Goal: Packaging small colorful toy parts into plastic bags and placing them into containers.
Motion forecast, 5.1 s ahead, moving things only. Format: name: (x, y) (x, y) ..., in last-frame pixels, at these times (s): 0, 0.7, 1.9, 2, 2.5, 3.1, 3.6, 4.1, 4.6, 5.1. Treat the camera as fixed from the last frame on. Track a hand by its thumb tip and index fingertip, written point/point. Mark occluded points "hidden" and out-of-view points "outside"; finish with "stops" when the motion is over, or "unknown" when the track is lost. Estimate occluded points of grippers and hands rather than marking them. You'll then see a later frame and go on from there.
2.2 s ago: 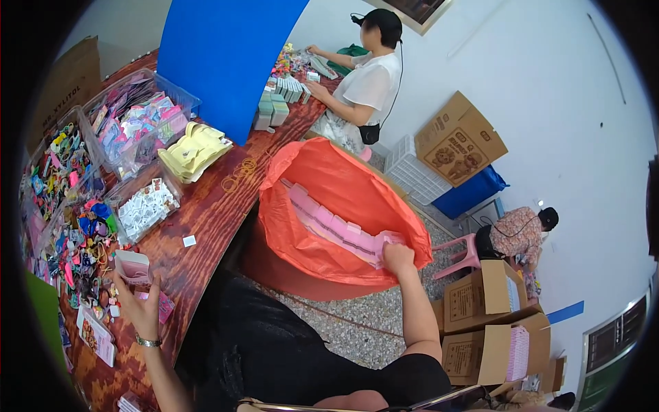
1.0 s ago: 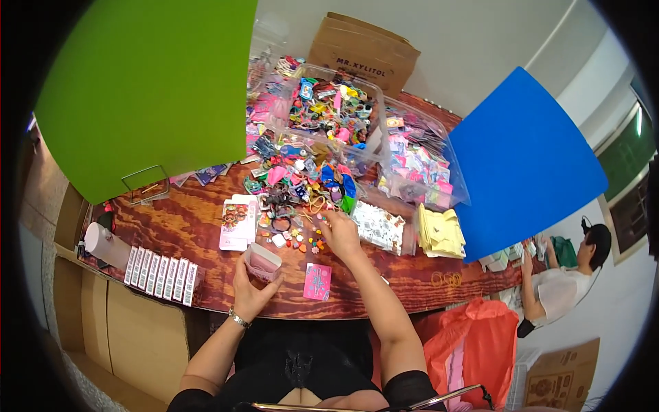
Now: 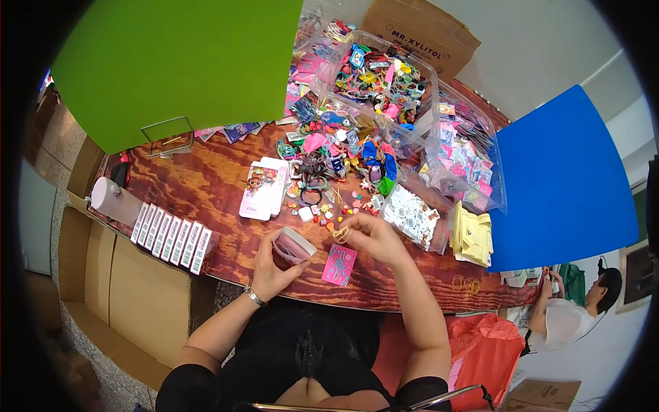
small pink printed carton: (292, 247) (300, 260) (306, 259) (306, 258) (307, 259) (306, 258) (307, 258) (332, 236) (318, 240) (304, 238)
yellow elastic hair tie: (341, 235) (339, 248) (336, 190) stops
small white sachet: hidden hidden hidden hidden hidden (420, 216) (426, 211) (369, 224) hidden hidden
left hand: (306, 264)/(283, 231) (302, 274)/(289, 239) (315, 273)/(299, 235) (315, 271)/(299, 235) (314, 273)/(299, 236) (314, 273)/(299, 236) (312, 274)/(301, 237) (330, 255)/(320, 218) (326, 261)/(308, 222) (311, 253)/(293, 219)
right hand: (346, 229)/(343, 225) (342, 239)/(344, 232) (417, 217)/(422, 215) (417, 217)/(423, 215) (420, 210)/(425, 209) (416, 214)/(422, 212) (420, 210)/(423, 209) (367, 226)/(370, 215) (335, 250)/(334, 233) (375, 299)/(382, 287)

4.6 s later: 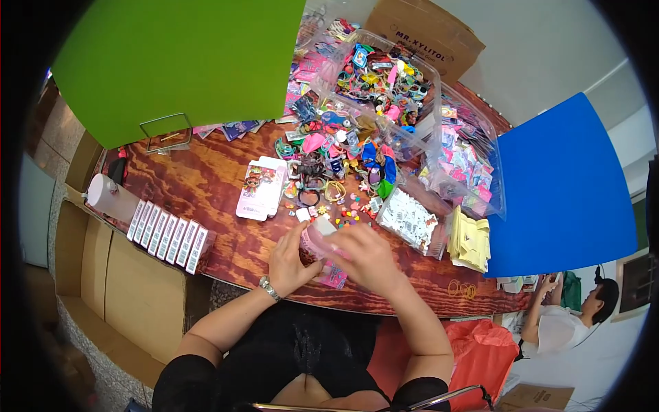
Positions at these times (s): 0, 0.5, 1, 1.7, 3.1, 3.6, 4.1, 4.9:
small pink printed carton: (316, 240) (302, 237) (305, 243) (313, 259) (301, 250) (298, 248) (293, 250) (295, 274)
yellow elastic hair tie: (335, 192) (335, 192) (335, 192) (335, 192) (335, 192) (349, 187) hidden hidden
left hand: (323, 261)/(306, 222) (308, 253)/(291, 218) (312, 259)/(300, 223) (314, 275)/(306, 240) (301, 268)/(287, 229) (301, 264)/(283, 230) (299, 266)/(278, 231) (307, 281)/(286, 251)
right hand: (332, 252)/(332, 234) (371, 300)/(378, 289) (402, 281)/(406, 277) (325, 314)/(329, 309) (343, 189)/(355, 188) (361, 187)/(359, 178) (327, 189)/(325, 184) (340, 200)/(339, 192)

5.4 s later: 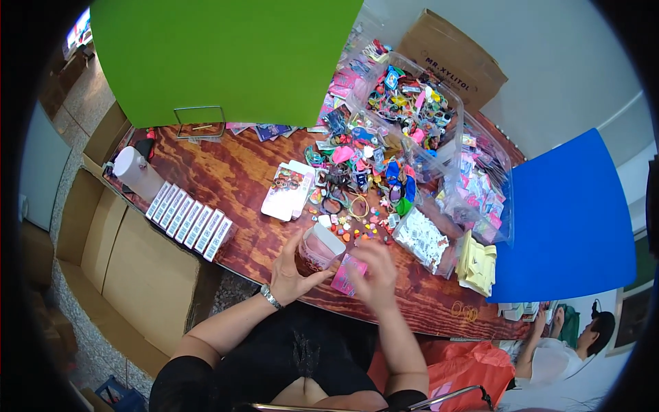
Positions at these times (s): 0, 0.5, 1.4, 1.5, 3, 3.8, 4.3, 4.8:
small pink printed carton: (319, 248) (329, 263) (329, 271) (329, 271) (254, 251) (232, 242) (227, 248) (227, 248)
left hand: (328, 276)/(300, 231) (330, 281)/(315, 248) (329, 284)/(322, 250) (330, 284)/(323, 249) (256, 265)/(264, 240) (239, 249)/(229, 215) (307, 211)/(288, 171) (303, 208)/(269, 157)
right hand: (350, 257)/(355, 245) (332, 280)/(339, 268) (343, 278)/(343, 269) (343, 277)/(343, 268) (321, 267)/(324, 250) (337, 258)/(346, 235) (285, 266)/(286, 255) (303, 270)/(305, 258)

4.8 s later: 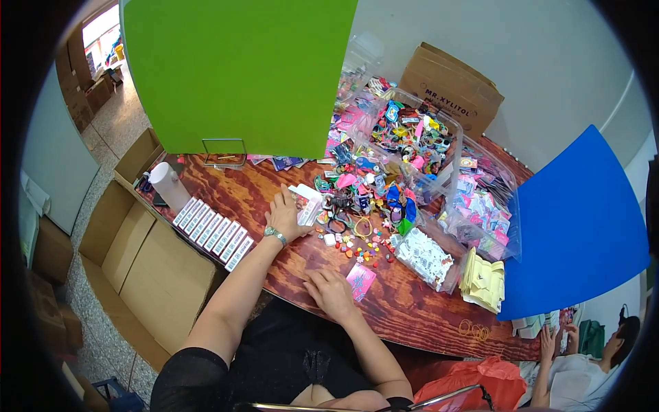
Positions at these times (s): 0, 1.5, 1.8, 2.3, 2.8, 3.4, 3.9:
small pink printed carton: (299, 207) (321, 261) (318, 262) (318, 268) (328, 264) (312, 261) (315, 265)
left hand: (311, 231)/(282, 185) (327, 277)/(319, 240) (317, 276)/(317, 243) (319, 283)/(320, 246) (333, 292)/(314, 239) (318, 285)/(310, 243) (322, 287)/(311, 254)
right hand: (307, 283)/(309, 273) (338, 269)/(339, 256) (334, 273)/(335, 261) (328, 280)/(331, 268) (354, 271)/(350, 265) (362, 234)/(362, 226) (359, 283)/(372, 268)

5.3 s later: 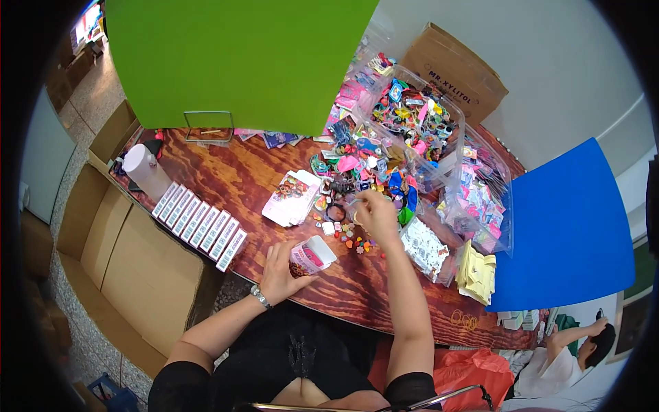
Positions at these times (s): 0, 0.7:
right hand: (357, 203)/(358, 199) (365, 213)/(372, 208)

